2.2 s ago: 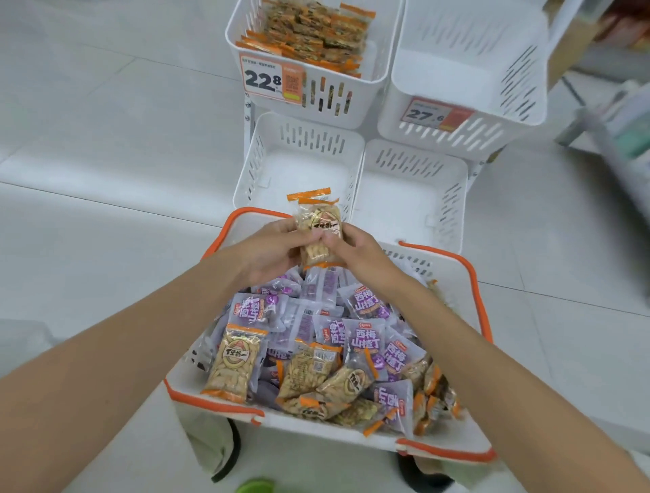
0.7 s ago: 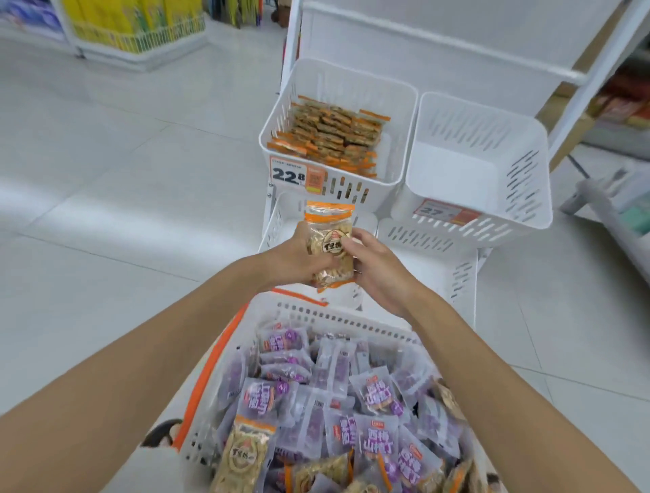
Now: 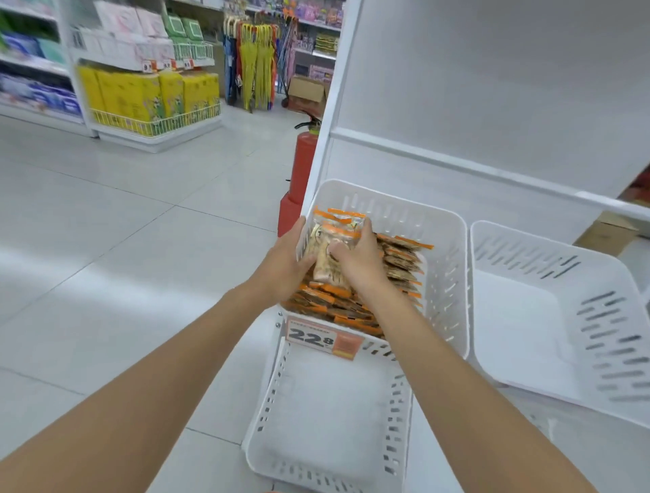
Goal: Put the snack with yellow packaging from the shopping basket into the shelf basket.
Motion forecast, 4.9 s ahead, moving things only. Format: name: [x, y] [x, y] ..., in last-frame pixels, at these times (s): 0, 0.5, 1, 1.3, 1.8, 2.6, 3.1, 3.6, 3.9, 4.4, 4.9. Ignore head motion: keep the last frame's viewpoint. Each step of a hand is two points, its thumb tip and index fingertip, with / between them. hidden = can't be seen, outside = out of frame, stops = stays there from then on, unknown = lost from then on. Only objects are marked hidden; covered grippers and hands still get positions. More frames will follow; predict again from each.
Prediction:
yellow snack packets: outside outside outside outside outside outside outside outside [375, 400] [320, 278] [322, 269]
left hand: [318, 252]/[310, 218] [302, 302]/[295, 275] outside outside outside outside outside outside [359, 361]/[353, 373] [307, 259]/[316, 248] [308, 262]/[304, 235]
right hand: [330, 245]/[353, 221] [351, 289]/[360, 256] outside outside outside outside outside outside [380, 370]/[370, 350] [313, 264]/[328, 249] [308, 290]/[361, 226]

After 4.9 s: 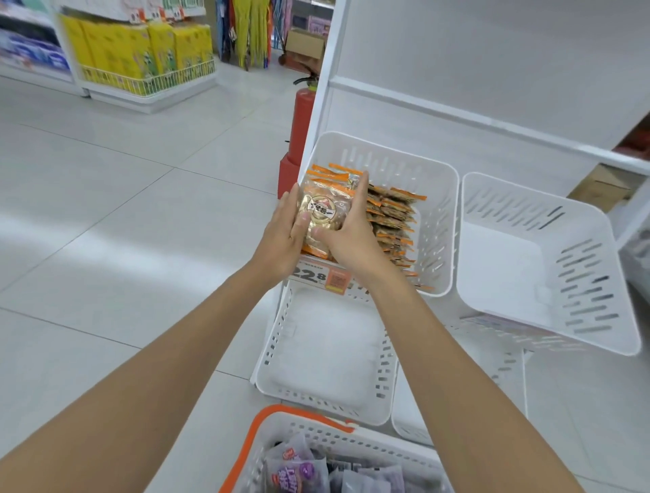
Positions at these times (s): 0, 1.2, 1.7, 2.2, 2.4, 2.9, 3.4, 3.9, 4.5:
left hand: [308, 206]/[304, 184] [414, 486]/[395, 449] outside outside outside outside outside outside outside
right hand: [309, 233]/[357, 174] outside/[469, 468] outside outside outside outside outside outside outside

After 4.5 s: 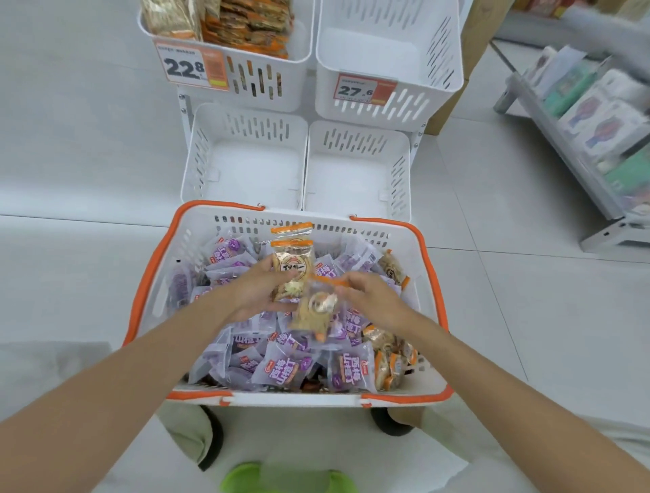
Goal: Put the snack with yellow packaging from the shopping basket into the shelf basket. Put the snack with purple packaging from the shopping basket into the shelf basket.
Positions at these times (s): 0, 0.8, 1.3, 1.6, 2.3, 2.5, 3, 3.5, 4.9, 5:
yellow snack packets: [292, 264] outside outside [223, 8] [226, 15] stops
purple snack packets: hidden hidden hidden hidden hidden [273, 244] [276, 258] [276, 253] [340, 74] [343, 68]
left hand: [299, 272]/[295, 261] outside outside outside [192, 36]/[156, 16] [238, 119]/[217, 109] [275, 250]/[268, 237] [277, 265]/[276, 251] [337, 78]/[310, 29] [336, 79]/[319, 33]
right hand: [333, 290]/[334, 299] outside/[257, 5] [207, 1]/outside [208, 9]/outside [257, 44]/[262, 26] [280, 119]/[277, 103] [317, 268]/[322, 242] [320, 314]/[323, 288] [343, 69]/[345, 52] [349, 59]/[351, 39]

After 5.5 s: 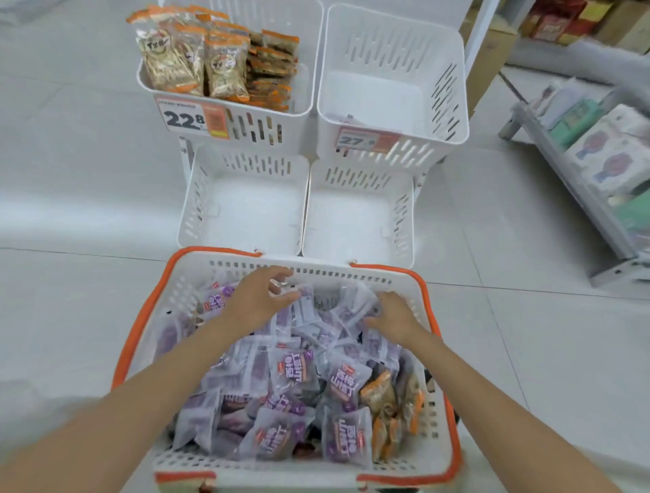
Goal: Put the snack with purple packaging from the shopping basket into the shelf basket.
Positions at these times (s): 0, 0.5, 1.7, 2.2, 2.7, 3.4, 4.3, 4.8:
purple snack packets: [354, 305] [347, 309] [323, 297] [328, 225] [363, 90] [342, 107] stops
purple snack packets: hidden hidden hidden hidden hidden hidden [273, 297] [239, 302]
left hand: [299, 291]/[293, 275] [305, 314]/[299, 297] [304, 270]/[312, 281] [324, 251]/[318, 204] [351, 133]/[319, 60] [337, 125]/[316, 80] [242, 279]/[239, 297] [246, 322]/[237, 291]
right hand: [360, 323]/[368, 311] [333, 337]/[352, 344] [314, 294]/[316, 282] [321, 227]/[325, 182] [360, 92]/[363, 76] [347, 109]/[347, 90] [286, 298]/[283, 282] [288, 373]/[299, 361]

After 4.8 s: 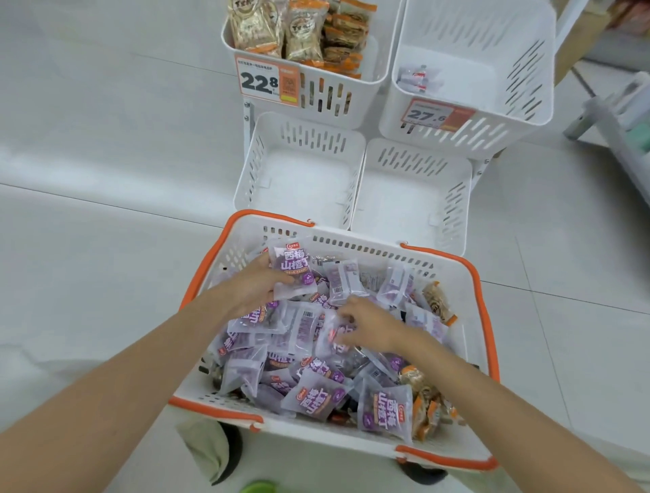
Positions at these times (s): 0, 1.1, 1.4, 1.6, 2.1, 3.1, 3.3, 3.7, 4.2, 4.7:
purple snack packets: [290, 266] [436, 40] [415, 59] stops
purple snack packets: hidden hidden hidden hidden [349, 274] [287, 256] [331, 259] [355, 221] [461, 18] [416, 50]
left hand: [298, 285]/[289, 257] [422, 98]/[402, 29] [420, 97]/[411, 29] [415, 99]/[403, 40] [353, 234]/[347, 206] [292, 270]/[269, 273] [312, 255]/[304, 264] [362, 240]/[363, 215] [444, 75]/outside [428, 82]/[408, 20]
right hand: [332, 340]/[343, 330] [428, 49]/[441, 30] [412, 60]/[414, 52] [416, 65]/[424, 40] [390, 274]/[374, 258] [351, 293]/[348, 284] [354, 263]/[350, 251] [361, 217]/[366, 201] [451, 25]/outside [413, 44]/[417, 33]

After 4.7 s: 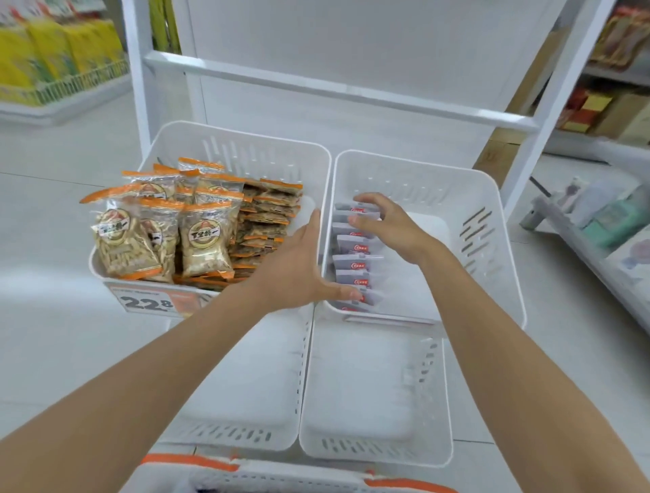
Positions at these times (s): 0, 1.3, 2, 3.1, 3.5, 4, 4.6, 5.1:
purple snack packets: hidden outside outside [396, 311] [409, 305] [395, 309] hidden hidden
left hand: [367, 292]/[337, 205] outside outside [385, 359]/[364, 236] [389, 322]/[370, 254] [386, 340]/[378, 303] outside outside
right hand: [350, 218]/[354, 202] outside outside [392, 326]/[407, 297] [406, 309]/[394, 298] [407, 312]/[405, 292] outside outside

